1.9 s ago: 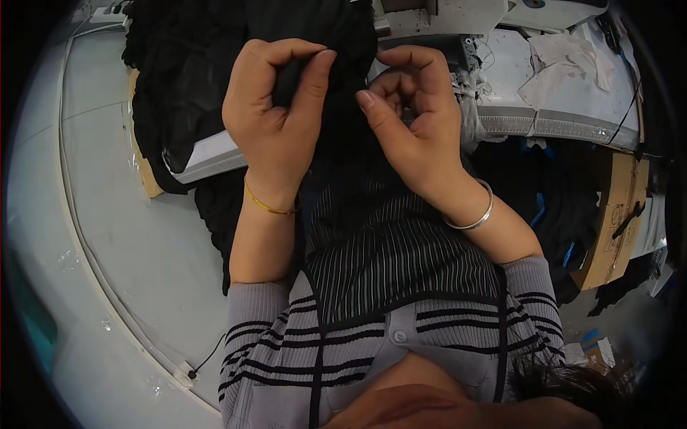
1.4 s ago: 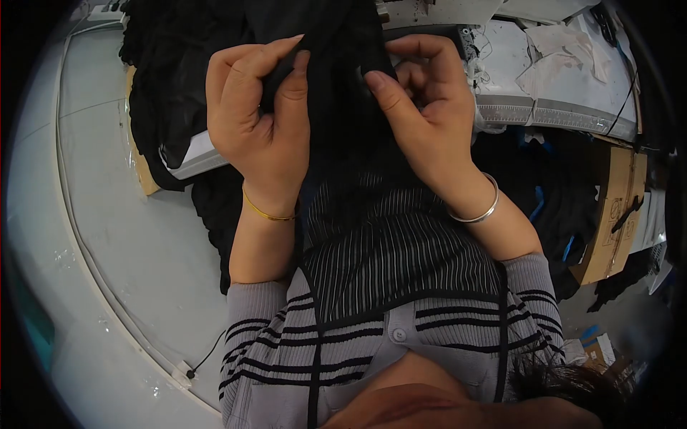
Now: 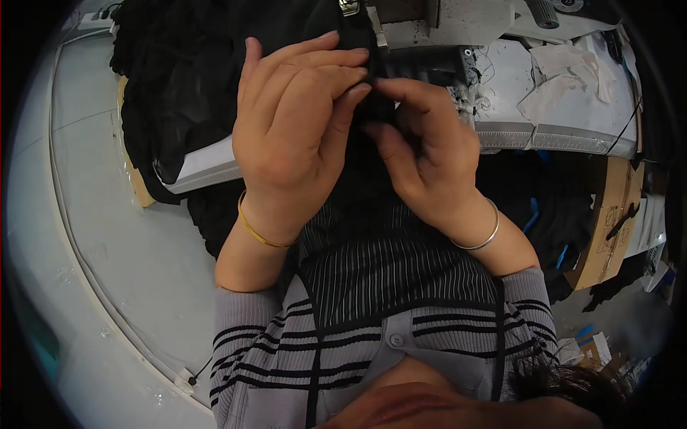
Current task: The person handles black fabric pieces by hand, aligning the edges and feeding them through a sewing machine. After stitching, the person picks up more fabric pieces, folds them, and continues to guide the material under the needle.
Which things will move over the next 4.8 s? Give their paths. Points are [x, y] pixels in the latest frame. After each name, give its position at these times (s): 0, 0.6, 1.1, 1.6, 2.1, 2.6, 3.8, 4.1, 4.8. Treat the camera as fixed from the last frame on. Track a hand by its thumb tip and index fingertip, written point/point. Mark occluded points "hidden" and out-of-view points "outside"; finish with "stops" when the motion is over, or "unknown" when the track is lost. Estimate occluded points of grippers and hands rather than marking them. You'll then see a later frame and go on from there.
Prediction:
black fabric garment: [354, 113] [351, 120] [316, 97] [290, 85] [299, 90] [326, 87] [332, 79] [363, 102] [307, 25]
left hand: [349, 80]/[352, 73] [344, 56]/[349, 53] [327, 37]/[335, 23] [252, 68]/[211, 50] [245, 113]/[239, 105] [300, 48]/[270, 1] [358, 72]/[339, 71] [339, 111]/[343, 107] [352, 82]/[350, 78]
right hand: [371, 126]/[378, 78] [396, 117]/[358, 68] [350, 97]/[352, 79] [343, 106]/[347, 77] [352, 82]/[349, 67] [378, 114]/[388, 96] [374, 110]/[341, 51] [390, 141]/[398, 85] [375, 115]/[351, 74]

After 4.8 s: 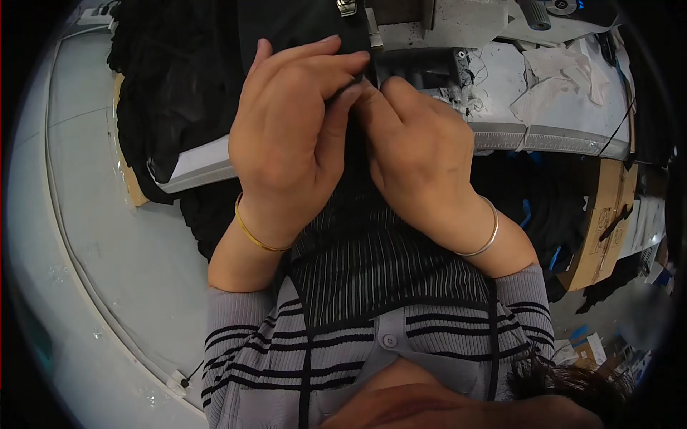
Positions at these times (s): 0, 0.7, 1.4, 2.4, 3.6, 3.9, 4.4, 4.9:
black fabric garment: [306, 24] [319, 86] [274, 102] [304, 130] [318, 119] [324, 104] [330, 123] [336, 130]
left hand: [349, 80]/[346, 76] [303, 68]/[280, 34] [175, 88]/[228, 49] [298, 159]/[277, 163] [261, 135]/[262, 132] [370, 198]/[366, 185] [344, 182]/[364, 178] [358, 191]/[370, 188]
right hand: [370, 114]/[347, 73] [365, 124]/[370, 113] [372, 138]/[343, 64] [364, 124]/[345, 62] [383, 156]/[371, 79] [383, 155]/[382, 89] [380, 186]/[385, 173] [381, 204]/[380, 187]

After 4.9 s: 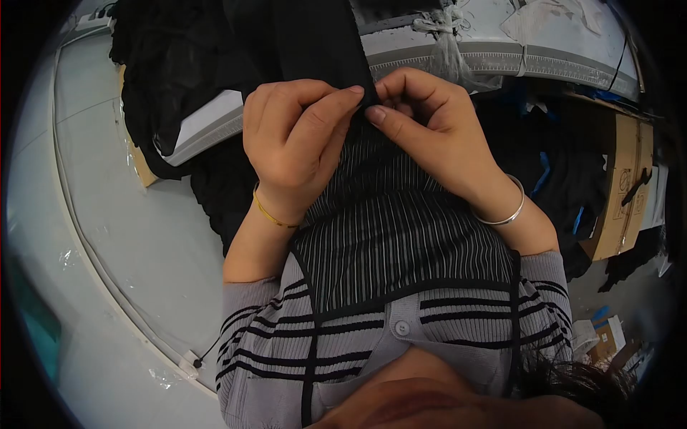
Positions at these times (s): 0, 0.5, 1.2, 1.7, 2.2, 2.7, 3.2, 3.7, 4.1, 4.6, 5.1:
black fabric garment: [311, 43] [309, 48] [297, 43] outside outside outside [253, 4] [268, 15] [287, 20] outside outside
left hand: [344, 107]/[351, 92] [345, 108]/[356, 96] [329, 108]/[342, 97] [176, 44]/[152, 51] [241, 87]/[213, 92] [231, 78]/[199, 84] [244, 90]/[216, 100] [300, 97]/[284, 103] [352, 103]/[343, 110] [337, 25]/[334, 27] outside
right hand: [370, 117]/[368, 101] [373, 132]/[364, 106] [384, 148]/[359, 107] [284, 69]/[265, 44] outside outside outside [338, 22]/[321, 7] [340, 7]/[336, 7] outside outside

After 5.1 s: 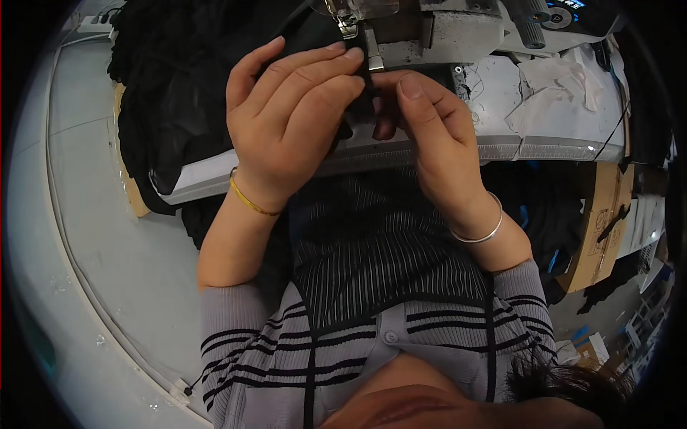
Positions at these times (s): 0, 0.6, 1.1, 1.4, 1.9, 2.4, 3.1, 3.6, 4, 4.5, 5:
black fabric garment: [290, 30] [329, 84] [332, 88] [297, 27] [344, 92] [216, 45] [218, 42] [380, 205] [308, 276] [247, 273] [266, 245]
left hand: [345, 90]/[341, 88] [311, 62]/[325, 47] [334, 66]/[354, 45] [345, 70]/[359, 61] [337, 79]/[348, 69] [326, 71]/[343, 52] [284, 73]/[305, 57] [231, 227]/[201, 219] [271, 346]/[266, 342] [233, 337]/[229, 339] [228, 205]/[213, 199]
right hand: [400, 84]/[365, 86] [374, 96]/[363, 94] [363, 99]/[370, 97] [365, 103]/[366, 91] [365, 101]/[362, 97] [363, 109]/[360, 108] [376, 124]/[366, 117] [582, 265]/[598, 226] [600, 106]/[577, 43] [139, 218]/[144, 201] [163, 227]/[157, 206]

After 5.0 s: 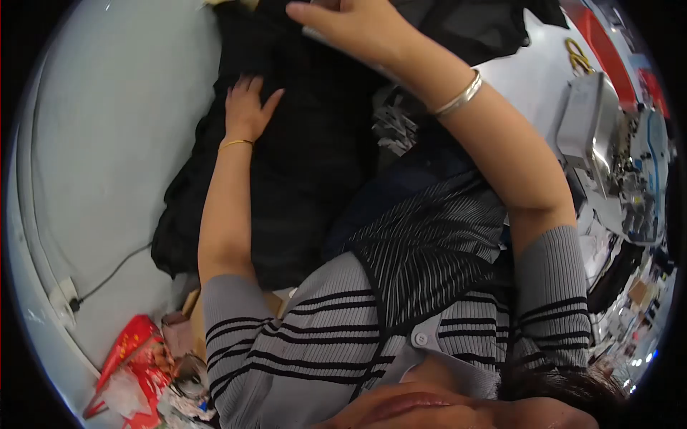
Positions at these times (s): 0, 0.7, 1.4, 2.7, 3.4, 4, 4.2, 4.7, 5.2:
black fabric garment: [290, 161] [326, 204] stops
sheer black fabric piece: [472, 27] outside [545, 192] [563, 226] [562, 178] [563, 200] [560, 182] [568, 180] [590, 255]
left hand: [278, 93]/[264, 76] [468, 34]/[476, 12] [574, 125]/[581, 84] [534, 19]/[570, 38] [475, 17]/[511, 10] [508, 122]/[521, 116] [474, 104]/[491, 91] [459, 83]/[464, 75] [590, 238]/[593, 221]
right hand: [297, 17]/outside [524, 24]/[517, 20] [529, 77]/[535, 74] [569, 242]/[563, 232] [566, 221]/[569, 212] [559, 232]/[564, 221] [568, 228]/[570, 216] [566, 226]/[568, 215] [587, 239]/[580, 227]

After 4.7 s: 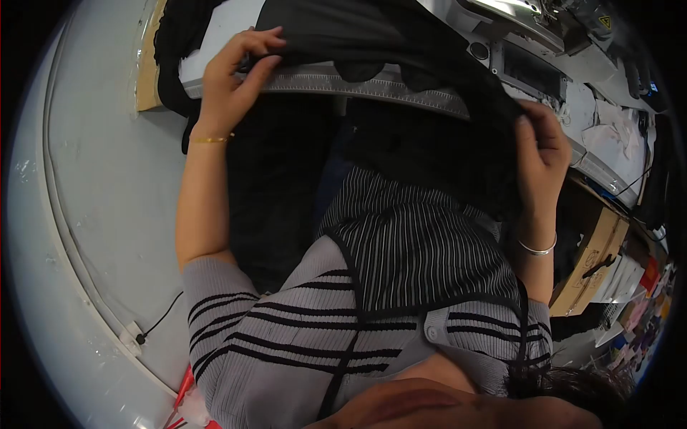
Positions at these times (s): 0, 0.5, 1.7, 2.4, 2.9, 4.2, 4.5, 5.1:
sheer black fabric piece: [440, 64] [474, 138] [519, 117] [507, 110] [509, 117] [562, 242] stops
black fabric piece: hidden hidden hidden hidden hidden [527, 246] [526, 247] [517, 298]
left hand: [282, 62]/[272, 59] [511, 120]/[504, 95] outside [529, 74]/[550, 28] [538, 86]/[556, 31] [452, 24]/[446, 11] [526, 133]/[529, 132] [513, 309]/[513, 292]
right hand: [514, 120]/[512, 105] [512, 124]/[499, 112] [510, 60]/[498, 55] [531, 87]/[526, 85] [535, 93]/[531, 93] [528, 258]/[535, 264] [529, 258]/[527, 264] [530, 334]/[530, 324]

